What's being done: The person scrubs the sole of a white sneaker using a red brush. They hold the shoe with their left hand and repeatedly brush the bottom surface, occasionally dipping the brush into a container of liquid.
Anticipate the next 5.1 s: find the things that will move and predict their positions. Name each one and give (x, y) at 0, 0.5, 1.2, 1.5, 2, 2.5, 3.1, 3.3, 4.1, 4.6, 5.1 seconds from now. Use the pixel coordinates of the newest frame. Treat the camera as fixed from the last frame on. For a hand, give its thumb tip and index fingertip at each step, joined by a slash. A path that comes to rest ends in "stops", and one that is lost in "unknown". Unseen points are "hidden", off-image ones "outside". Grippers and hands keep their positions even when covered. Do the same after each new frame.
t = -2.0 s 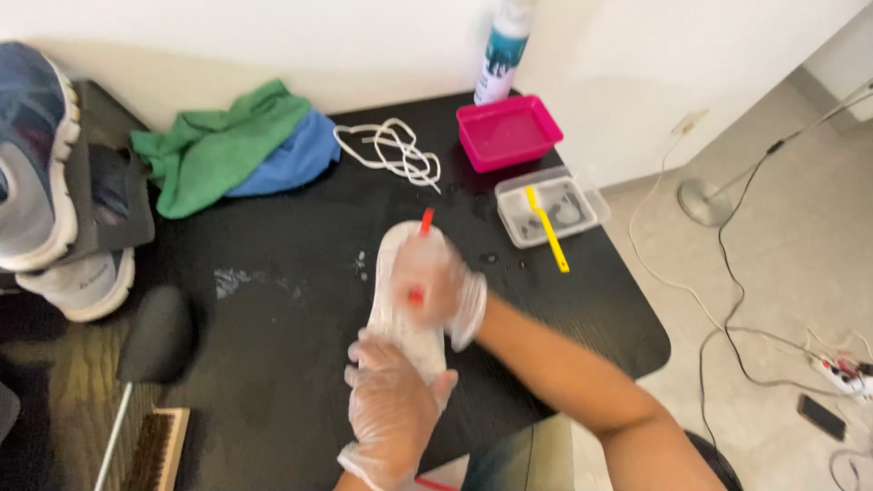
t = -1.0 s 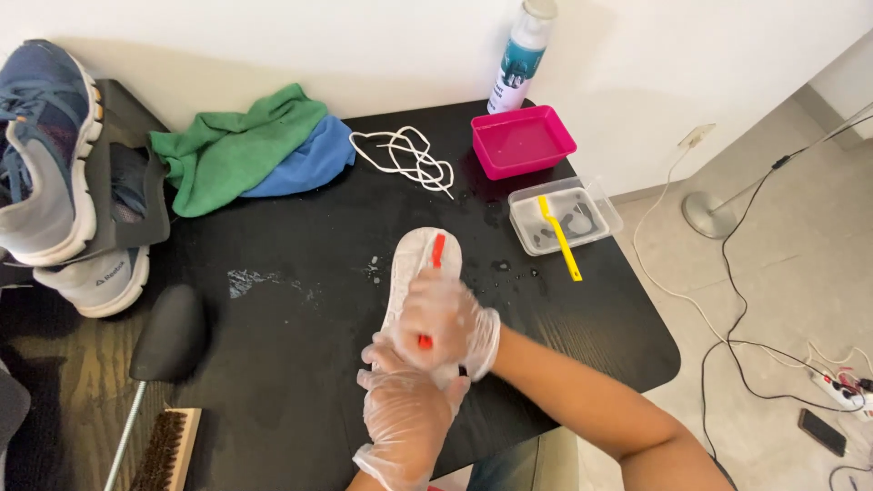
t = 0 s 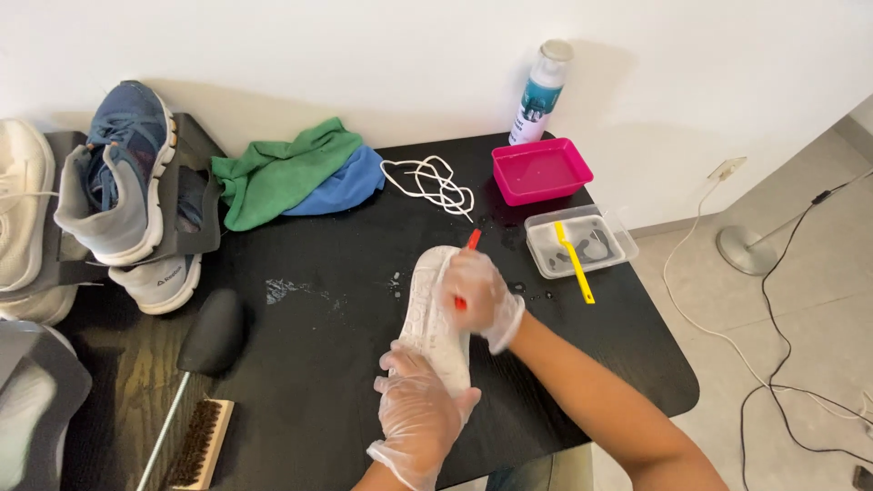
white sneaker: (435, 327) (433, 321) (434, 318) (436, 320) (434, 326) (436, 328) (434, 318) (432, 315) (415, 324) (423, 326) (440, 326)
red brush: (467, 269) (461, 303) (444, 309) (431, 313) (449, 267) (442, 269) (433, 297) (454, 309) (634, 246) (620, 265) (638, 259)
left hand: (476, 395)/(397, 346) (480, 392)/(395, 345) (479, 384)/(396, 342) (427, 414)/(429, 387) (479, 386)/(391, 343) (476, 386)/(395, 340) (480, 383)/(387, 360) (475, 382)/(402, 338) (464, 395)/(361, 356) (463, 399)/(352, 355) (461, 405)/(372, 350)
right hand: (459, 294)/(465, 304) (441, 341)/(461, 350) (418, 336)/(444, 356) (395, 342)/(406, 363) (432, 283)/(446, 298) (412, 286)/(430, 306) (398, 323)/(426, 342) (425, 334)/(458, 351) (658, 237)/(637, 248) (633, 280)/(623, 262) (645, 271)/(637, 273)

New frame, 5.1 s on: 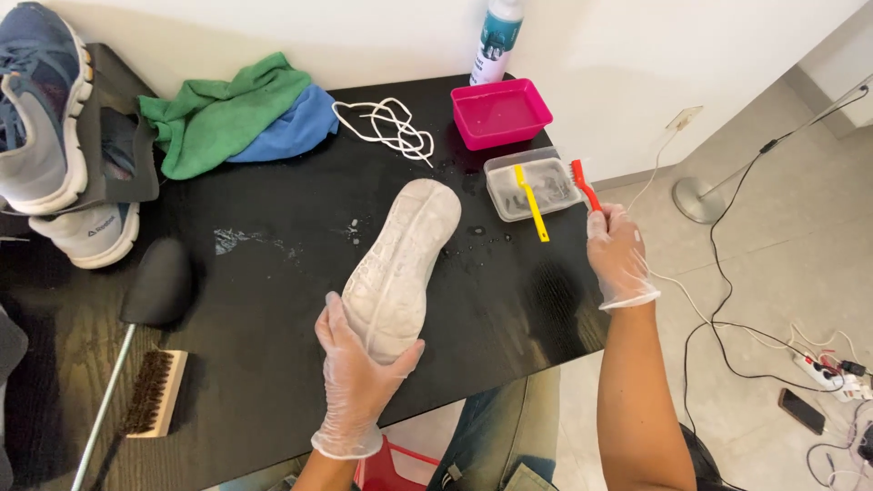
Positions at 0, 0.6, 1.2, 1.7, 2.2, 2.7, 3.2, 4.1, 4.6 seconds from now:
white sneaker: (400, 270) (392, 217) (395, 200) (393, 197) stops
red brush: (593, 202) (461, 219) (427, 245) (425, 227) (426, 198) (421, 200) (431, 186) (423, 210) (426, 218)
left hand: (421, 345)/(331, 295) (417, 286)/(336, 237) (425, 266)/(342, 215) (420, 266)/(344, 218) (421, 267)/(342, 219) (418, 269)/(342, 223) (421, 264)/(340, 222) (411, 264)/(341, 224) (412, 262)/(341, 225)
right hand: (598, 213)/(592, 217) (466, 234)/(461, 202) (425, 252)/(425, 234) (423, 237)/(426, 217) (429, 209)/(432, 186) (419, 210)/(419, 193) (430, 196)/(433, 175) (419, 216)/(418, 204) (424, 223)/(425, 206)

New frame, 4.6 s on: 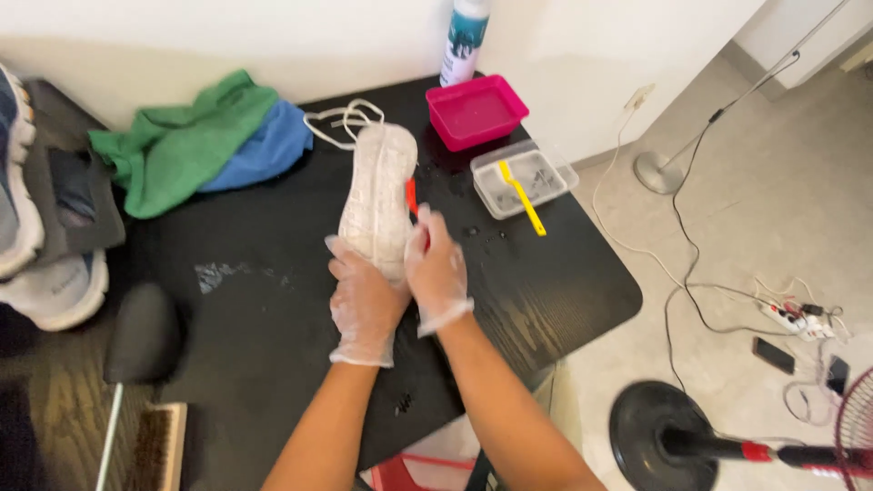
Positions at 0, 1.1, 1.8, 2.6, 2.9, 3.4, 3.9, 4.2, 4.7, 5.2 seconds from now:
white sneaker: (378, 202) (378, 207) (379, 205) (380, 201) (380, 205) (380, 202) (378, 203) (384, 209) (424, 229) (409, 227)
red brush: (420, 224) (414, 180) (410, 226) (401, 250) (397, 229) (405, 251) (420, 270) (449, 261) (452, 277) (471, 311)
left hand: (411, 270)/(332, 242) (424, 270)/(332, 248) (412, 276)/(333, 246) (395, 277)/(335, 249) (391, 279)/(332, 245) (393, 279)/(332, 247) (421, 277)/(331, 242) (434, 276)/(333, 246) (397, 254)/(404, 275) (393, 256)/(395, 255)
right hand: (420, 229)/(417, 211) (412, 186)/(409, 170) (408, 233)/(406, 224) (395, 261)/(396, 252) (390, 245)/(388, 226) (404, 264)/(398, 247) (422, 285)/(418, 266) (457, 264)/(442, 252) (449, 286)/(438, 287) (475, 314)/(460, 313)

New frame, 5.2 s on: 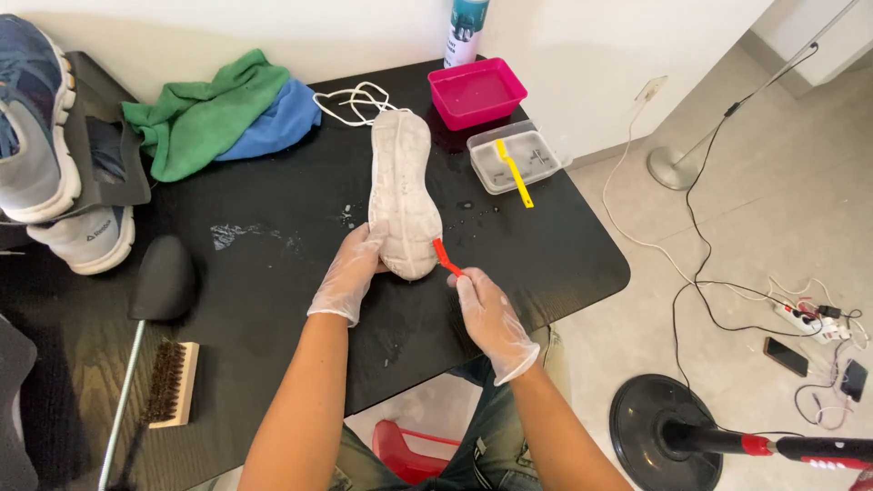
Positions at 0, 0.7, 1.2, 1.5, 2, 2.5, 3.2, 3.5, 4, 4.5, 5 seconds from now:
red brush: (460, 276) (442, 283) (441, 281) (440, 272) (418, 217) (452, 300) (451, 290) (460, 299) (457, 288) (444, 265) (429, 231)
left hand: (387, 219)/(391, 223) (381, 216)/(384, 214) (373, 230)/(343, 197) (369, 222)/(354, 187) (376, 219)/(358, 186) (374, 228)/(360, 192) (379, 220)/(366, 198) (384, 215)/(374, 201) (383, 219)/(379, 211) (390, 225)/(387, 222) (395, 225)/(389, 219)
right hand: (462, 278)/(450, 279) (439, 285)/(434, 265) (442, 288)/(432, 264) (442, 279)/(432, 257) (405, 228)/(412, 228) (448, 292)/(439, 274) (455, 290)/(446, 291) (462, 279)/(457, 310) (460, 289)/(443, 305) (436, 267)/(439, 277) (420, 234)/(432, 241)

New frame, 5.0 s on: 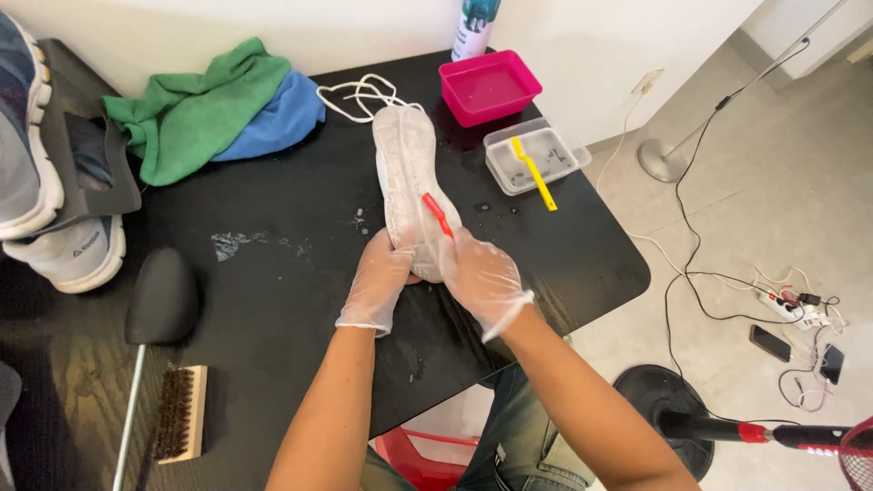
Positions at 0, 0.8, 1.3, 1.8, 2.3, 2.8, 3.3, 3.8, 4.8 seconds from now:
red brush: (452, 237) (577, 163) (575, 167) (577, 166) (580, 165) (554, 192) (468, 277) (438, 203) (445, 212)
right hand: (444, 242)/(453, 247) (571, 170)/(570, 159) (568, 170)/(568, 158) (569, 171)/(568, 162) (573, 171)/(572, 164) (560, 205)/(550, 208) (480, 305)/(473, 264) (439, 231)/(442, 181) (450, 240)/(451, 190)

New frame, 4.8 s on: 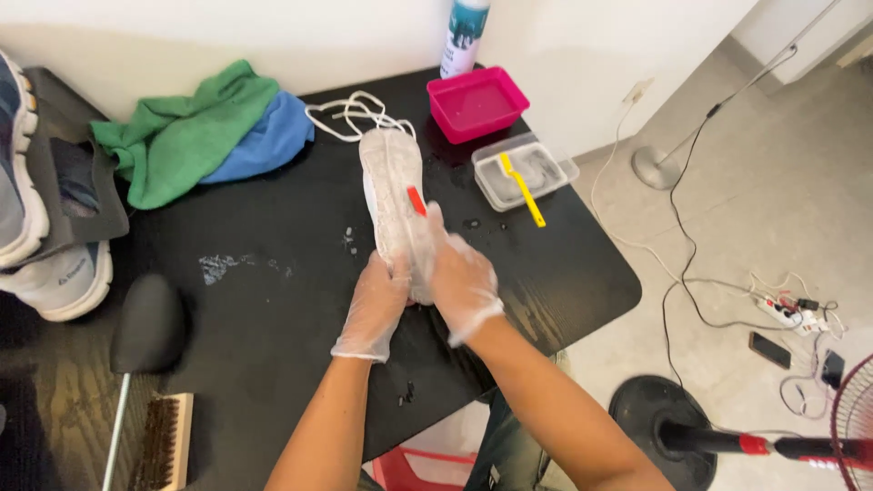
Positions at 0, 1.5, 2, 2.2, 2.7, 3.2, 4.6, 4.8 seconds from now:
red brush: (432, 229) (441, 257) (424, 189) (450, 256) (446, 244) (432, 237) (429, 261) (421, 238)
right hand: (439, 258)/(439, 207) (438, 286)/(443, 249) (424, 208)/(425, 190) (460, 288)/(458, 235) (455, 278)/(455, 225) (432, 252)/(436, 209) (438, 290)/(430, 254) (427, 256)/(420, 228)

